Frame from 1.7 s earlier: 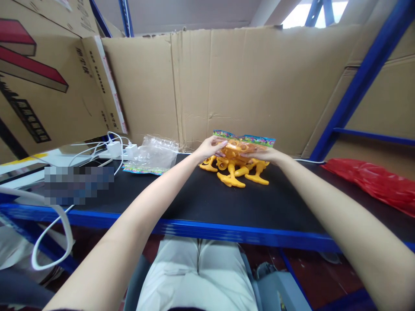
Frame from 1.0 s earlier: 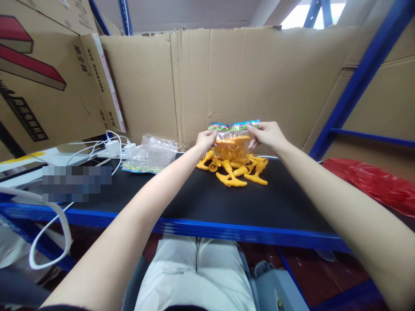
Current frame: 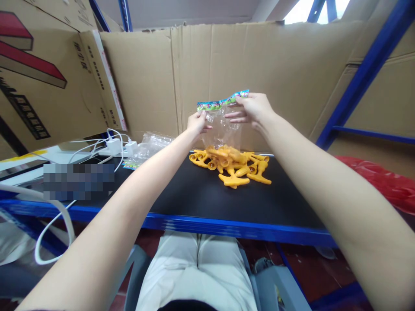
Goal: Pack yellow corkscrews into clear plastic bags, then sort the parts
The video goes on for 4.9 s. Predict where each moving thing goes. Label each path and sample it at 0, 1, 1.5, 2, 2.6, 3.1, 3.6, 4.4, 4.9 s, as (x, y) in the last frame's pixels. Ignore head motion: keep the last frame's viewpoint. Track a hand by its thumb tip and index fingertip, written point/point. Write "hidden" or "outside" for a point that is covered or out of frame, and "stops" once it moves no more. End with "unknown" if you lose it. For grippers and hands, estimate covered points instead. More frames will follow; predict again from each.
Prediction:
clear plastic bag with colorful header: (222, 124) (220, 103) (210, 141) (219, 143) (225, 145) (218, 149) (214, 146) stops
left hand: (208, 107)/(208, 110) (193, 106)/(196, 109) (196, 141)/(195, 147) (202, 143)/(201, 149) (203, 142)/(202, 147) (199, 138)/(195, 149) (193, 136)/(194, 144) (190, 135)/(192, 143) (190, 135)/(190, 141)
right hand: (234, 96)/(233, 99) (256, 104)/(233, 117) (226, 144)/(224, 152) (234, 142)/(235, 143) (248, 139)/(244, 141) (239, 137)/(234, 142) (232, 142)/(234, 149) (239, 137)/(237, 146) (233, 138)/(234, 148)

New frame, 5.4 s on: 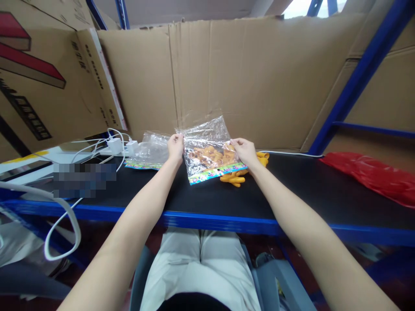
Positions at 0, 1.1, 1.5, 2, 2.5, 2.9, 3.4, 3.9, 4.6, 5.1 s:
clear plastic bag with colorful header: (208, 151) (223, 116) (174, 128) (157, 148) (157, 149) stops
yellow T-handle corkscrew: hidden hidden hidden hidden hidden hidden (225, 153) (214, 147) (204, 145) (204, 146)
yellow corkscrew sleeve cap: hidden hidden hidden hidden hidden hidden (235, 153) (228, 151) (221, 148) (222, 146)
left hand: (182, 133)/(183, 139) (209, 147)/(229, 134) (165, 148)/(182, 139) (154, 167)/(161, 161) (158, 160)/(156, 158) (173, 174)/(179, 165) (189, 151)/(188, 141) (212, 151)/(216, 135) (203, 149)/(205, 139) (203, 150)/(203, 142)
right hand: (229, 139)/(230, 145) (249, 130)/(243, 131) (240, 136)/(238, 135) (226, 154)/(223, 152) (231, 162)/(231, 158) (233, 167)/(233, 162) (232, 156)/(231, 153) (224, 151)/(222, 148) (219, 151)/(215, 146) (221, 149)/(218, 145)

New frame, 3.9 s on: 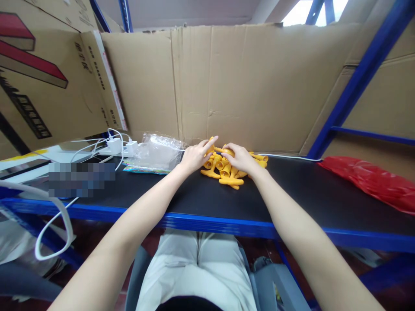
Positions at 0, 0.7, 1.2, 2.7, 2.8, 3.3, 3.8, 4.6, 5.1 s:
yellow T-handle corkscrew: (213, 149) (203, 147) (203, 147) (204, 149) (204, 149) (204, 149) (203, 149) (192, 147) (187, 140)
yellow corkscrew sleeve cap: (228, 153) (221, 150) (221, 148) (222, 151) (222, 151) (221, 151) (222, 151) (224, 148) (262, 128)
left hand: (211, 153)/(216, 137) (202, 151)/(204, 141) (203, 152)/(203, 144) (203, 153)/(204, 146) (203, 154)/(204, 146) (203, 153)/(204, 146) (203, 153)/(203, 146) (193, 151)/(194, 146) (188, 145)/(187, 141)
right hand: (223, 153)/(222, 150) (218, 153)/(214, 148) (221, 151)/(218, 147) (219, 154)/(218, 150) (219, 155)/(219, 150) (218, 153)/(218, 148) (220, 154)/(219, 150) (220, 150)/(221, 146) (258, 123)/(260, 127)

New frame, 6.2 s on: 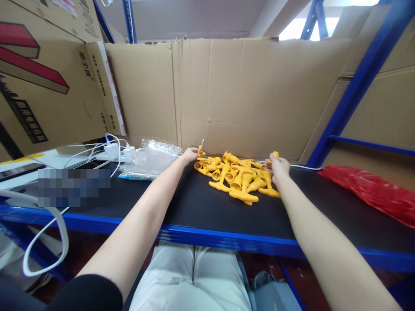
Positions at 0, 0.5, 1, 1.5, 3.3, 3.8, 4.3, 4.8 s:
yellow T-handle corkscrew: (200, 151) (186, 162) (184, 160) (183, 159) stops
yellow corkscrew sleeve cap: (274, 157) (273, 156) (273, 155) (273, 155) (274, 160) (260, 158) (263, 160) (263, 161)
left hand: (202, 157)/(202, 155) (181, 164)/(188, 163) (186, 166)/(188, 166) (183, 166)/(186, 161) (208, 168)/(207, 168) stops
right hand: (271, 155)/(271, 158) (270, 154)/(270, 157) (269, 153)/(269, 156) (269, 153)/(269, 156) (270, 155)/(266, 159) (259, 155)/(255, 159) (261, 159)/(264, 159) (261, 158)/(263, 161)

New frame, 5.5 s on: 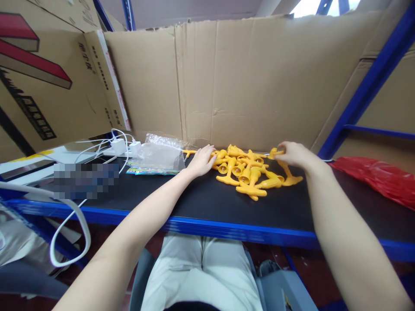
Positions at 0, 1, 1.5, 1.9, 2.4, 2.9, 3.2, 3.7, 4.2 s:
yellow T-handle corkscrew: (290, 177) (216, 149) (217, 151) (217, 152) (215, 153) (212, 153) (213, 152) (212, 152) (205, 146)
yellow corkscrew sleeve cap: (282, 161) (235, 153) (236, 152) (235, 155) (236, 155) (242, 154) (276, 147) (292, 162) (285, 155)
left hand: (216, 157)/(217, 152) (214, 153)/(216, 145) (217, 156)/(219, 148) (217, 157)/(218, 150) (216, 157)/(217, 151) (213, 157)/(214, 151) (212, 156)/(211, 152) (211, 156)/(210, 152) (204, 150)/(204, 146)
right hand: (274, 158)/(275, 151) (233, 157)/(231, 151) (235, 157)/(234, 150) (236, 158)/(233, 152) (235, 159)/(234, 153) (242, 157)/(242, 152) (271, 149)/(275, 148) (285, 165)/(291, 167) (279, 159)/(284, 161)

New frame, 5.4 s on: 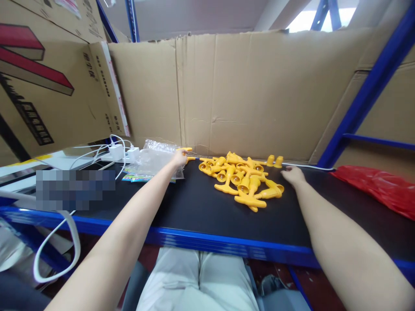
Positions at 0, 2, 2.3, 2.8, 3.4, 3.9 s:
yellow T-handle corkscrew: (185, 150) (185, 161) stops
yellow corkscrew with sleeve: (257, 164) hidden (249, 144) (216, 156) (219, 158) (216, 160)
left hand: (187, 159)/(189, 154) (203, 161)/(208, 158) (206, 159)/(210, 146) (208, 160)/(211, 152) (213, 163)/(216, 159) (212, 164)/(214, 161)

